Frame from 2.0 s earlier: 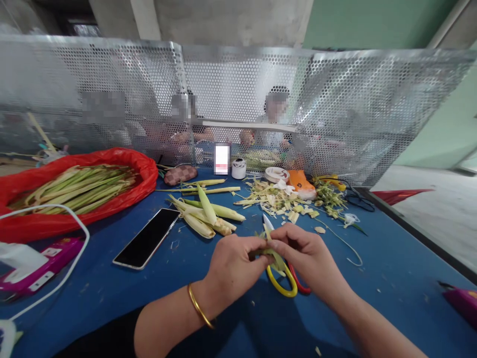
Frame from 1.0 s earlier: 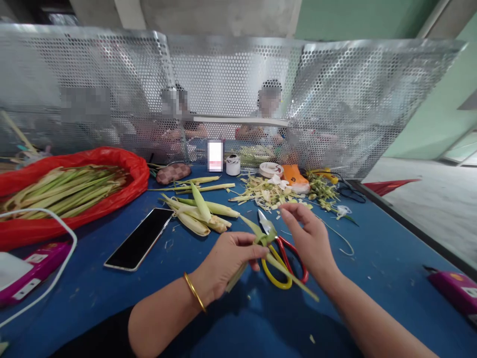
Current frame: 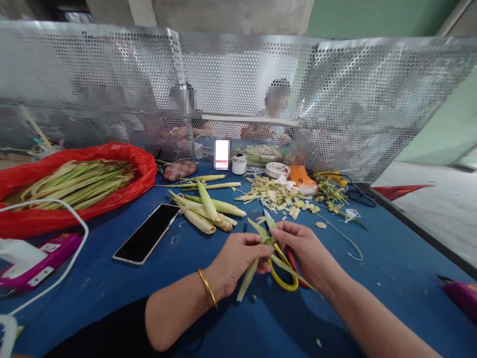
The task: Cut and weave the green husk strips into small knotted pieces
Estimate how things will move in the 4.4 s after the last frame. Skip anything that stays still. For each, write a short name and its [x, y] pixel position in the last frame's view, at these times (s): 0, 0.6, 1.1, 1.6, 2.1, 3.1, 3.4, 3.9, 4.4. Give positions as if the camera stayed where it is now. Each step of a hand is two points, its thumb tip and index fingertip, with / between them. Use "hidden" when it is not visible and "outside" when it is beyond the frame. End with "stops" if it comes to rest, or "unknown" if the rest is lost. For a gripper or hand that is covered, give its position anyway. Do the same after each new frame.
green husk strips with woven knot: [268, 242] [254, 225] [260, 227] [258, 228] [255, 224] [263, 230] [262, 238] [274, 256] [272, 240]
left hand: [280, 247]/[275, 250] [266, 230]/[264, 230] [267, 233]/[265, 237] [264, 230]/[264, 231] [263, 225]/[259, 229] [266, 234]/[261, 239] [270, 231]/[263, 245] [284, 264]/[269, 277] [274, 234]/[273, 249]
right hand: [272, 228]/[276, 239] [273, 238]/[273, 244] [262, 250]/[267, 263] [259, 258]/[268, 269] [270, 240]/[273, 240] [277, 234]/[271, 232] [273, 232]/[270, 239] [270, 236]/[278, 248] [289, 225]/[284, 230]

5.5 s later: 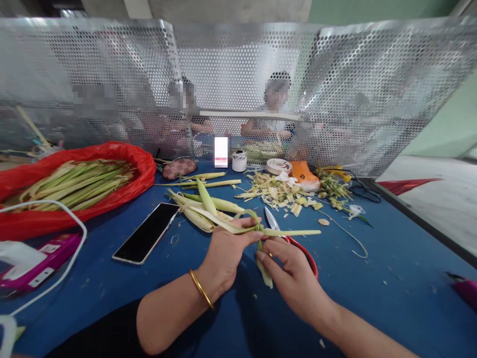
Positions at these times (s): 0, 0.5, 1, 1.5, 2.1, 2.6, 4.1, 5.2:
green husk strips with woven knot: [259, 229] [259, 226] [263, 230] [263, 233] [258, 224] [261, 230] [274, 251] [274, 258]
left hand: [266, 234]/[262, 221] [266, 228]/[261, 219] [271, 233]/[264, 226] [270, 237]/[264, 228] [269, 227]/[265, 227] [270, 230]/[262, 237] [284, 250]/[280, 265] [286, 259]/[282, 281]
right hand: [261, 251]/[276, 272] [256, 244]/[258, 254] [262, 239]/[268, 267] [257, 246]/[264, 278] [267, 239]/[273, 248] [272, 247]/[276, 268] [275, 228]/[278, 241] [267, 240]/[269, 249]

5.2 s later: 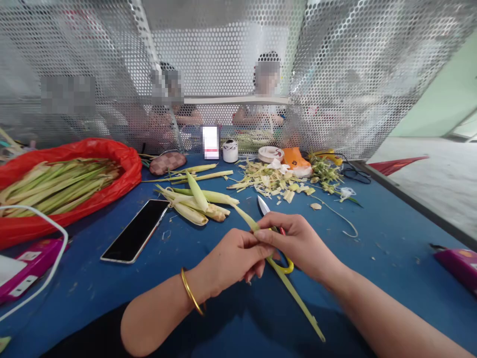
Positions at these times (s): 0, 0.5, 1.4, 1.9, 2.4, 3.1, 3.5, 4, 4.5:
green husk strips with woven knot: [265, 247] [267, 248] [246, 222] [249, 214] [251, 221] [267, 252] [270, 252] [266, 230] [243, 219]
left hand: [277, 246]/[274, 268] [278, 251]/[273, 275] [254, 216]/[257, 224] [257, 220]/[261, 213] [260, 226]/[262, 220] [277, 260]/[286, 277] [280, 265]/[286, 281] [264, 227]/[269, 242] [244, 212]/[247, 230]
right hand: [257, 229]/[260, 238] [260, 226]/[264, 234] [259, 236]/[267, 257] [251, 239]/[255, 244] [252, 246]/[257, 266] [255, 238]/[255, 244] [258, 229]/[270, 242] [278, 207]/[272, 206] [277, 207]/[275, 217]

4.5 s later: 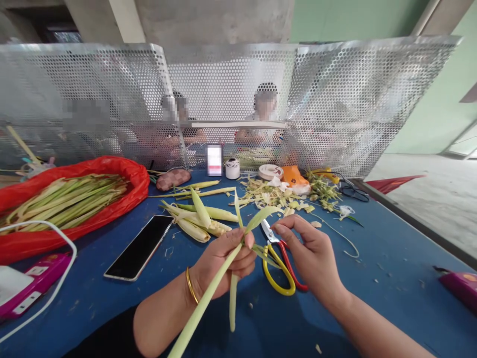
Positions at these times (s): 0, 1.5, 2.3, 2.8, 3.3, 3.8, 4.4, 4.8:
green husk strips with woven knot: [245, 237] [266, 261] [248, 238] [248, 238] [263, 265] [243, 239] [244, 241] [259, 251]
left hand: [247, 230]/[249, 247] [274, 265]/[274, 278] [252, 229]/[258, 236] [252, 231]/[254, 238] [278, 281]/[272, 300] [250, 233]/[254, 241] [252, 235]/[254, 238] [263, 241]/[267, 254]
right hand: [277, 225]/[275, 235] [285, 213]/[291, 223] [273, 227]/[271, 238] [269, 244]/[274, 259] [257, 254]/[263, 258] [253, 276]/[250, 283] [244, 284]/[233, 279] [266, 238]/[268, 248]

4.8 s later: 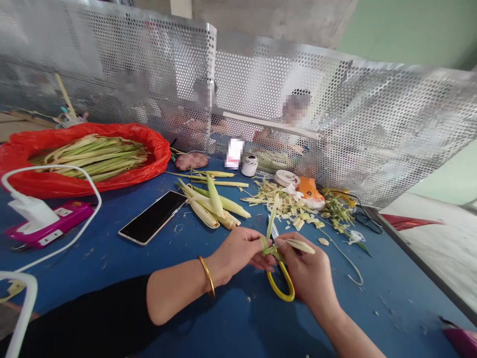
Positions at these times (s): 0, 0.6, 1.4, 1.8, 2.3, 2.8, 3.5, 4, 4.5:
green husk strips with woven knot: [269, 249] [266, 242] [257, 219] [263, 231] [274, 246] [274, 244] [264, 230] [268, 238] [268, 236]
left hand: [276, 241]/[277, 253] [279, 240]/[270, 238] [265, 226]/[263, 224] [270, 241]/[270, 241] [278, 257]/[282, 259] [280, 256]/[283, 244] [271, 235]/[269, 234] [272, 243]/[271, 242] [273, 242]/[272, 243]
right hand: [278, 239]/[277, 248] [273, 236]/[277, 250] [277, 231]/[275, 239] [274, 247]/[264, 244] [281, 237]/[286, 251] [278, 234]/[288, 250] [284, 248]/[277, 241] [304, 223]/[297, 222] [312, 222]/[298, 216]

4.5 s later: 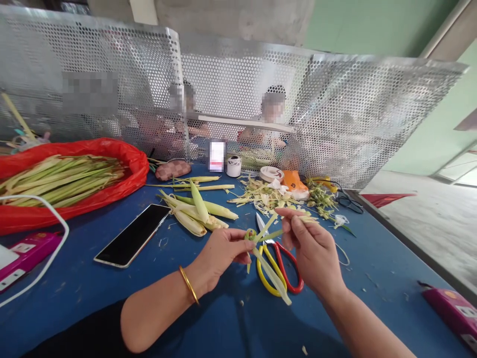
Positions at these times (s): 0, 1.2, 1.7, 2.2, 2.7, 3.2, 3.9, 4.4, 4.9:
green husk strips with woven knot: [253, 238] [255, 237] [252, 238] [256, 245] [263, 263] [267, 270] [271, 269] [269, 262] [262, 245]
left hand: [259, 242]/[258, 243] [259, 241]/[247, 239] [257, 244]/[247, 242] [256, 250]/[254, 248] [258, 263]/[263, 265] [266, 281]/[268, 275] [275, 276]/[268, 291] [277, 269]/[274, 276] [269, 254]/[268, 259]
right hand: [291, 217]/[277, 212] [271, 235]/[270, 243] [261, 243]/[253, 242] [263, 240]/[259, 239] [262, 250]/[263, 258] [268, 229]/[268, 240] [270, 225]/[267, 232] [273, 225]/[271, 223] [264, 227]/[274, 245]

